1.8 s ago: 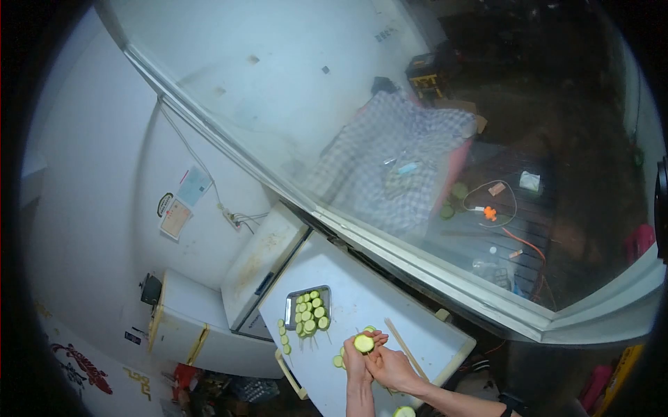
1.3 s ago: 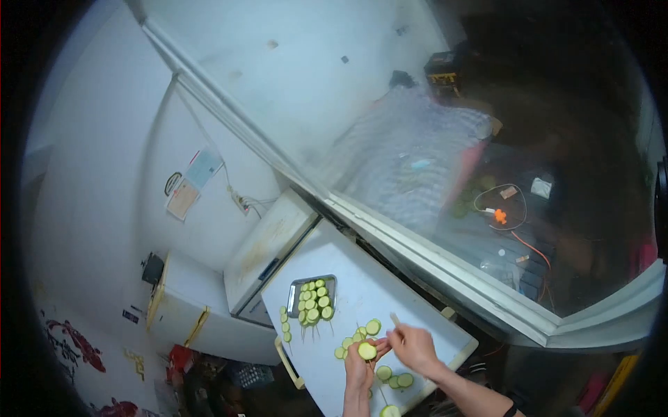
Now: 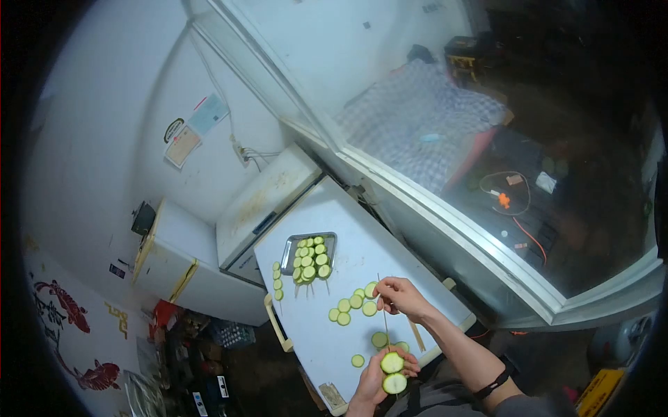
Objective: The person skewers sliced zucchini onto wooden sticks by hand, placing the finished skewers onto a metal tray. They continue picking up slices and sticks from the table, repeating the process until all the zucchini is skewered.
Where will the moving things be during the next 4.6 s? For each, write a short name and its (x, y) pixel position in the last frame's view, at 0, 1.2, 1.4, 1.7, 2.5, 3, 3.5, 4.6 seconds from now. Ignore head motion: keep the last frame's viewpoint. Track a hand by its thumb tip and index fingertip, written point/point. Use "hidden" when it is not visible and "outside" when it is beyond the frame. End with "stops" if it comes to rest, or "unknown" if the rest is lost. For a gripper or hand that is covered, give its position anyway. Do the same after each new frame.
wooden skewer with zucchini: (387, 336) (321, 344) (294, 356) (266, 373) (243, 397) (330, 379) (432, 371) (427, 364)
zucchini slice: (391, 363) (339, 379) (315, 387) (286, 399) outside (342, 403) (433, 386) (429, 376)
left hand: (384, 351)/(404, 353) (331, 359)/(331, 357) (308, 368)/(308, 367) (280, 382)/(279, 380) (239, 409)/(240, 410) (334, 385)/(338, 383) (349, 361)/(343, 362) (348, 360)/(338, 354)
right hand: (378, 288)/(376, 297) (325, 352)/(326, 346) (293, 364)/(295, 359) (264, 377)/(262, 373) (248, 391)/(236, 383) (310, 348)/(309, 352) (426, 334)/(421, 338) (418, 325)/(419, 328)

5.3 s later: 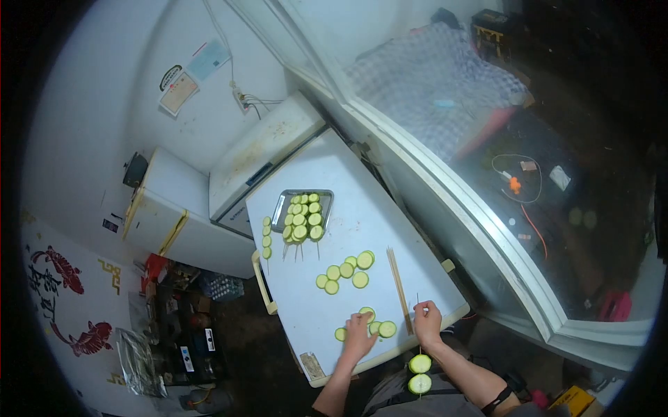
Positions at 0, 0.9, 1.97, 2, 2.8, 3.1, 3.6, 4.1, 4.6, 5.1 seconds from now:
wooden skewer with zucchini: (420, 349) (424, 349) (403, 342) (398, 344) (404, 340) (400, 341) (391, 336) (389, 335) (392, 336) (395, 336)
zucchini slice: (420, 364) (426, 366) (407, 361) (403, 365) (413, 371) (410, 373) (403, 374) (402, 373) (404, 376) (407, 376)
zucchini slice: (333, 272) (333, 272) (330, 277) (333, 276) (373, 261) (368, 262) (364, 265) (362, 264) (365, 266) (370, 269)
left hand: (375, 330)/(368, 315) (337, 296)/(324, 289) (319, 275)/(331, 266) (322, 275)/(333, 266) (361, 256)/(380, 246) (354, 256)/(371, 244) (353, 256)/(375, 254) (354, 255)/(371, 252) (359, 256)/(374, 255) (363, 260)/(378, 260)
right hand: (418, 307)/(418, 311) (421, 311)/(421, 315) (391, 293)/(391, 298) (384, 293)/(384, 298) (393, 296)/(391, 302) (387, 301)/(388, 308) (381, 299)/(381, 304) (379, 298)/(378, 301) (383, 301)/(381, 304) (387, 301)/(384, 300)

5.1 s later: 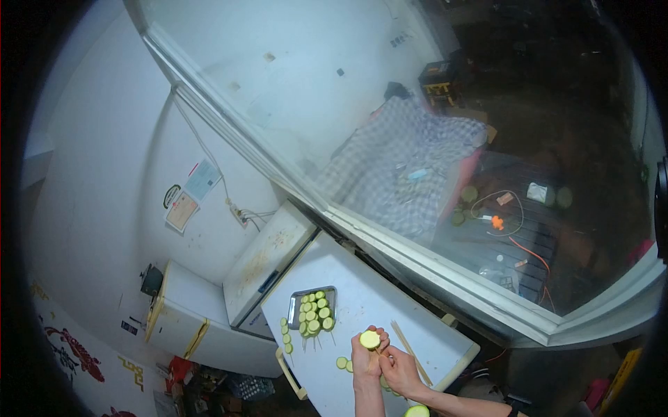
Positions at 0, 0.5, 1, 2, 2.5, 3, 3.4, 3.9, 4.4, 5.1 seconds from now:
wooden skewer with zucchini: (398, 383) (400, 381) (391, 381) (391, 381) (383, 379) (382, 379) (390, 387) (411, 401) (428, 389) (432, 386)
zucchini slice: (417, 412) (419, 411) (408, 409) (404, 408) (394, 398) (385, 401) (392, 400) (413, 411) (431, 409) (436, 407)
zucchini slice: (369, 339) (374, 341) (366, 338) (371, 341) (361, 340) (379, 352) (388, 373) (409, 393) (429, 392) (432, 389)
left hand: (361, 333)/(372, 330) (363, 335)/(377, 330) (355, 332)/(371, 328) (361, 332)/(377, 332) (348, 332)/(365, 330) (371, 340)/(388, 341) (380, 360)/(400, 364) (400, 382)/(418, 381) (369, 357)/(362, 358) (365, 352)/(362, 357)
right hand: (383, 357)/(382, 358) (383, 355)/(384, 357) (382, 362)/(385, 367) (380, 364)/(384, 366) (377, 373)/(380, 378) (382, 328)/(385, 329) (379, 327)/(381, 333) (399, 353)/(399, 360) (418, 354)/(418, 362) (423, 352)/(423, 360)

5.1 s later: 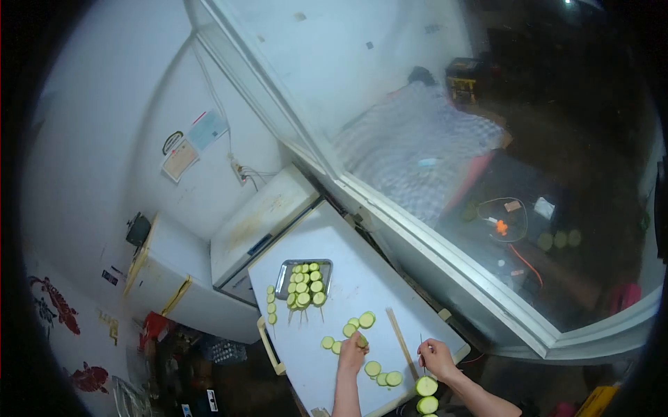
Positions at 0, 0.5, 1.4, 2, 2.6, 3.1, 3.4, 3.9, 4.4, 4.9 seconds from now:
wooden skewer with zucchini: (426, 383) (399, 394) (390, 398) (390, 396) (390, 398) (390, 399) (390, 399) stops
zucchini slice: (427, 404) outside stops
zucchini slice: (426, 386) (401, 398) (392, 405) stops
zucchini slice: (361, 341) (358, 346) (366, 339) (368, 336) (368, 339) (370, 341) (371, 341) (370, 343) (377, 343) (377, 344)
left hand: (358, 336)/(353, 340) (346, 334)/(362, 334) (357, 330)/(371, 330) (357, 328)/(371, 328) (358, 329)/(372, 330) (361, 330)/(374, 333) (362, 332)/(376, 332) (360, 332)/(375, 334) (366, 332)/(381, 333) (366, 335)/(381, 336)
right hand: (422, 345)/(420, 354) (388, 351)/(385, 359) (377, 362)/(378, 369) (377, 360)/(379, 369) (379, 361)/(381, 369) (379, 361)/(381, 369) (379, 362)/(381, 367) (380, 369)/(382, 376) stops

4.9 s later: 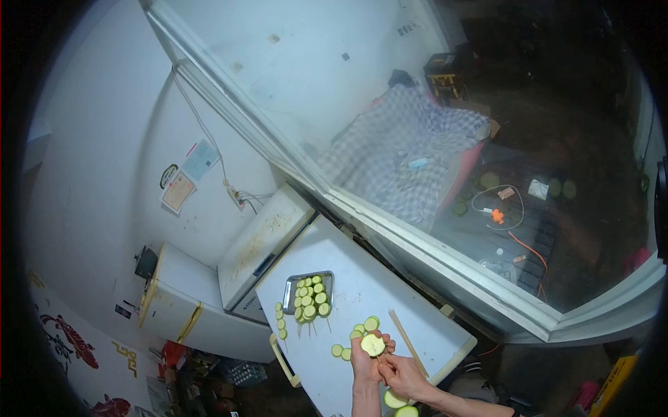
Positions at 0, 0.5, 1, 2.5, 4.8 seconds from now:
wooden skewer with zucchini: (391, 391) (393, 390) (393, 392) (405, 390) (315, 304)
zucchini slice: (373, 344) (375, 348) (376, 353) (393, 371) hidden
left hand: (363, 336)/(378, 336) (365, 338)/(380, 339) (366, 343)/(380, 345) (386, 364)/(400, 366) unknown
right hand: (382, 365)/(385, 372) (381, 367)/(385, 370) (381, 369)/(382, 376) (379, 343)/(385, 348) unknown

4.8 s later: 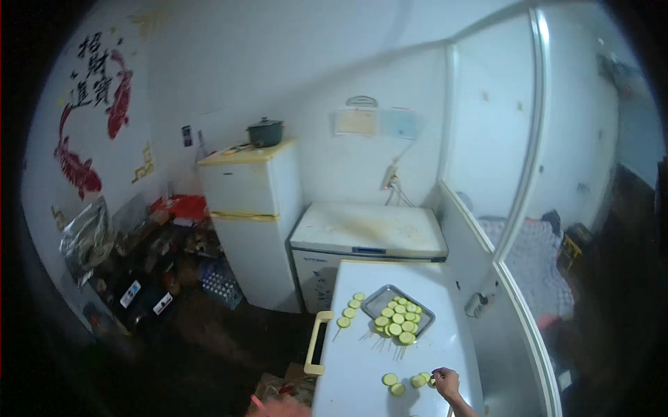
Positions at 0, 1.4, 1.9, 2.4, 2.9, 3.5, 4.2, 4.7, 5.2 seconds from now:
thin wooden skewer: (457, 405) (457, 405) (457, 405) (453, 414) outside outside outside outside outside
lit cigarette: hidden hidden hidden hidden outside (261, 409) (270, 412) outside outside

